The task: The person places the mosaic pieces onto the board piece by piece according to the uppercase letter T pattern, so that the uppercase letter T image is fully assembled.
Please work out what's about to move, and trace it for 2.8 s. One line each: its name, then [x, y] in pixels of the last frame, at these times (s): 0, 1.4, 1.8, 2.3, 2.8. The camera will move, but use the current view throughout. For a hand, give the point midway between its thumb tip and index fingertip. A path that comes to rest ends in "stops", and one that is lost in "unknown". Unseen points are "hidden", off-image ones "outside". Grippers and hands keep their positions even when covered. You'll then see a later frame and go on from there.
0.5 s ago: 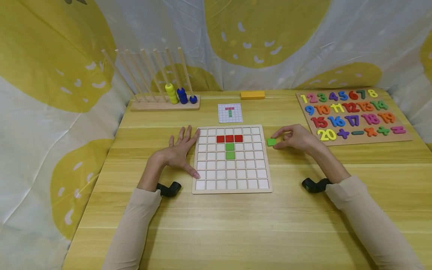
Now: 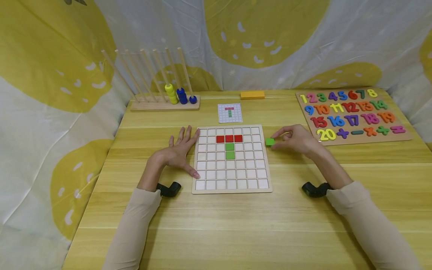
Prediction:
green square mosaic tile: [270, 142] [232, 163] stops
right hand: [268, 143] [229, 166] stops

